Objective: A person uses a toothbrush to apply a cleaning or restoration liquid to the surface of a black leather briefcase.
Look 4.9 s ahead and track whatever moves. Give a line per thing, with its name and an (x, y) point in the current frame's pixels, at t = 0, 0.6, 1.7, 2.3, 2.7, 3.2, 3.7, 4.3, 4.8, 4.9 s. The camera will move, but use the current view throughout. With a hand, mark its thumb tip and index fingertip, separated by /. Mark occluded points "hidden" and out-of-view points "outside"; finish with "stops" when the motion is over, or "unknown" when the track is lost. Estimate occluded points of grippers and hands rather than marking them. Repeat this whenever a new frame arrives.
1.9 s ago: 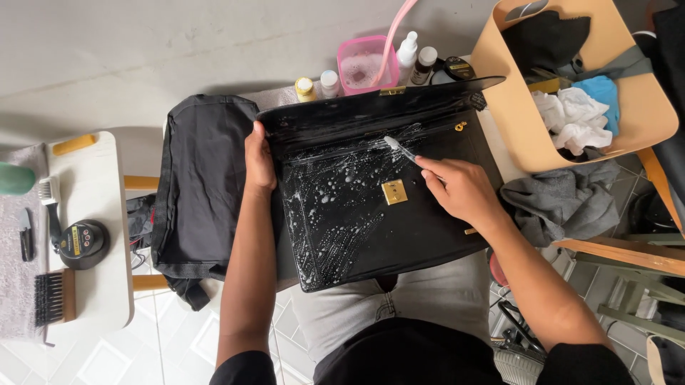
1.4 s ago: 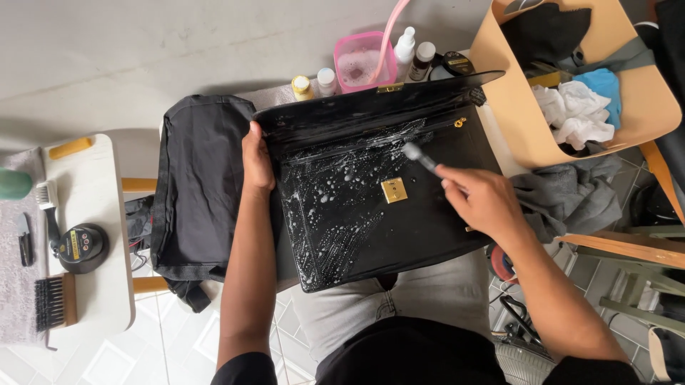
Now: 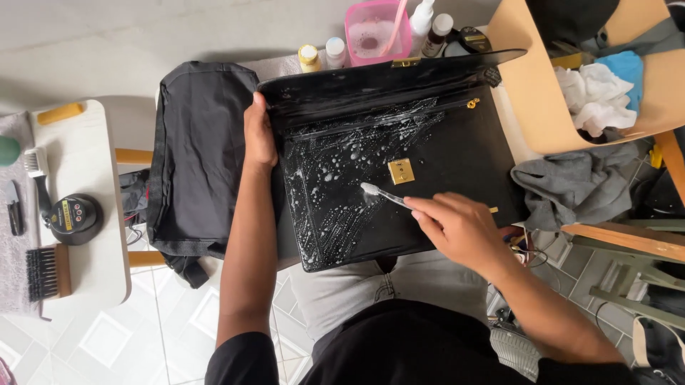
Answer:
grey and white toothbrush: (390, 197) (403, 187) (408, 180) (402, 193) (380, 242) (369, 254) (383, 255) (382, 241) (396, 221) (403, 226)
right hand: (417, 211)/(406, 201) (422, 208)/(413, 198) (430, 199)/(420, 196) (425, 214)/(415, 209) (409, 260)/(398, 260) (394, 271)/(391, 274) (410, 274)/(400, 268) (411, 260)/(399, 256) (417, 244)/(409, 241) (428, 247)/(421, 245)

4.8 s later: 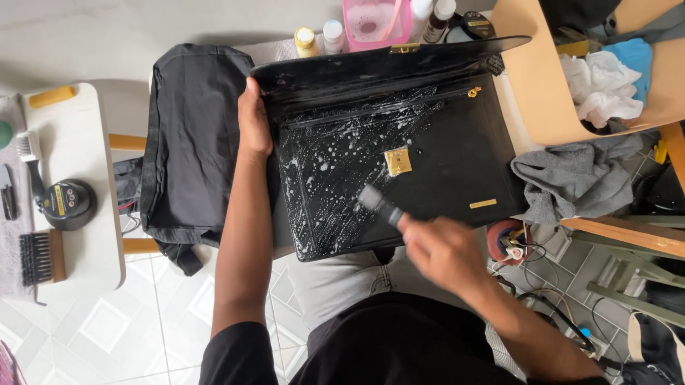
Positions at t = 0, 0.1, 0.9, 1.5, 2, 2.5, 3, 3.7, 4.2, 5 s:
grey and white toothbrush: (390, 212) (396, 217) (375, 248) (387, 246) (392, 246) (400, 215) (391, 213) (443, 173) (439, 161) (394, 12)
left hand: (249, 75)/(281, 69) (249, 75)/(280, 69) (249, 77)/(280, 66) (249, 78)/(281, 69) (250, 76)/(279, 67) (249, 77)/(277, 66) (246, 74)/(281, 65) (244, 76)/(279, 65) (247, 76)/(278, 67) (253, 97)/(291, 87)
right hand: (410, 235)/(402, 232) (421, 238)/(415, 236) (401, 265)/(391, 259) (411, 264)/(408, 265) (421, 262)/(411, 256) (421, 232)/(413, 233) (416, 236)/(407, 234) (462, 195)/(460, 197) (456, 184)/(453, 182) (414, 14)/(405, 20)

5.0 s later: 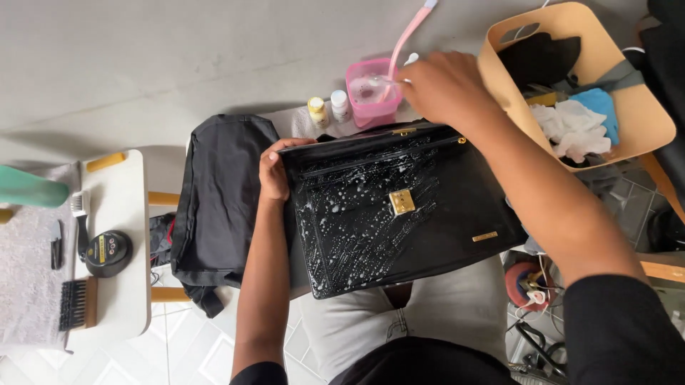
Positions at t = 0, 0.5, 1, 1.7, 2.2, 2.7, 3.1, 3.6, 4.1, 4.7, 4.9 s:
grey and white toothbrush: (390, 82) (397, 82) (452, 177) (458, 184) (439, 182) (442, 172) (383, 85) (385, 87) (459, 93) (456, 161) (441, 166)
left hand: (278, 152)/(308, 143) (277, 149)/(299, 141) (270, 140)/(291, 131) (262, 143)/(286, 135) (265, 139)/(291, 131) (266, 148)/(287, 142) (277, 150)/(304, 143) (276, 148)/(301, 141) (273, 140)/(291, 132) (272, 135)/(297, 133) (272, 133)/(297, 133)
right hand: (405, 83)/(399, 88) (413, 75)/(411, 89) (477, 193)/(468, 183) (473, 201)/(472, 202) (452, 200)/(453, 198) (457, 182)/(454, 178) (418, 85)/(408, 96) (397, 69)/(390, 77) (495, 96)/(482, 97) (471, 179)/(469, 176) (456, 183)/(452, 182)

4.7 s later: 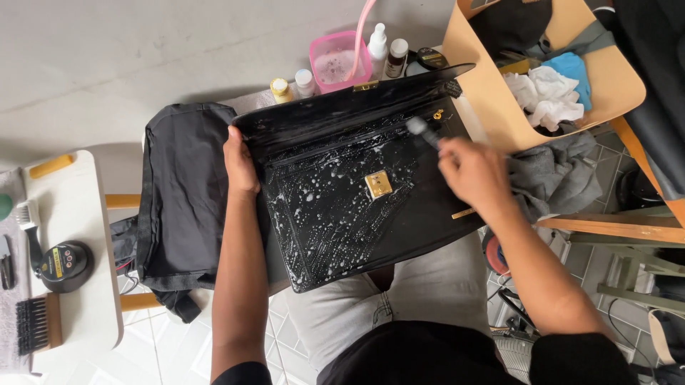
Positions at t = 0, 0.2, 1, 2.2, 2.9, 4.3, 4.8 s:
grey and white toothbrush: (430, 137) (415, 144) (408, 141) (460, 119) (456, 136) (433, 137) (429, 147)
right hand: (446, 155)/(444, 152) (432, 161)/(427, 160) (426, 156)/(418, 150) (466, 134)/(469, 131) (466, 153)/(465, 147) (445, 160)/(442, 151) (441, 167)/(442, 164)

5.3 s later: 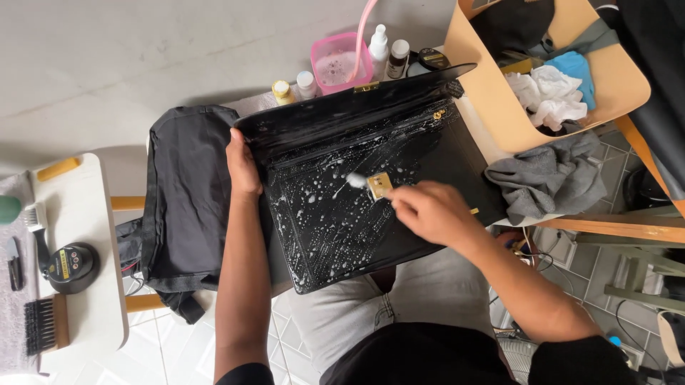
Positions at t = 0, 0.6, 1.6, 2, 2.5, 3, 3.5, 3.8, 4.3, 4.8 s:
grey and white toothbrush: (376, 188) (347, 199) (346, 155) (346, 151) (326, 151) (298, 169) (282, 180) (281, 160) (283, 178) (361, 150)
right hand: (398, 203)/(395, 202) (369, 212)/(366, 211) (364, 174)/(362, 171) (369, 167)/(367, 169) (347, 165)/(343, 165) (323, 178)/(322, 184) (309, 180)/(300, 188) (310, 161)/(299, 168) (303, 170)/(296, 179) (383, 164)/(382, 163)

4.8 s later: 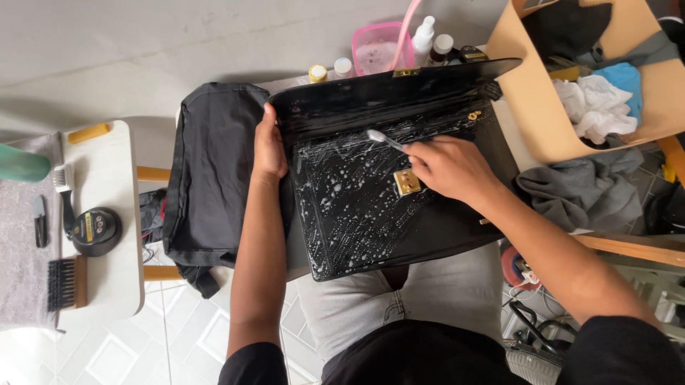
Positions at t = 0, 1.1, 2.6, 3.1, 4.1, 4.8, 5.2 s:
grey and white toothbrush: (393, 143) (389, 65) (499, 164) (470, 172) (486, 148) (477, 149) (494, 154)
left hand: (267, 102)/(292, 100) (270, 121)/(287, 114) (256, 114)/(285, 104) stops
right hand: (414, 159)/(413, 159) (400, 57)/(406, 66) (507, 183)/(509, 185) (485, 190)/(487, 195) (495, 174)/(496, 174) (490, 171)/(492, 172) (501, 179)/(502, 177)

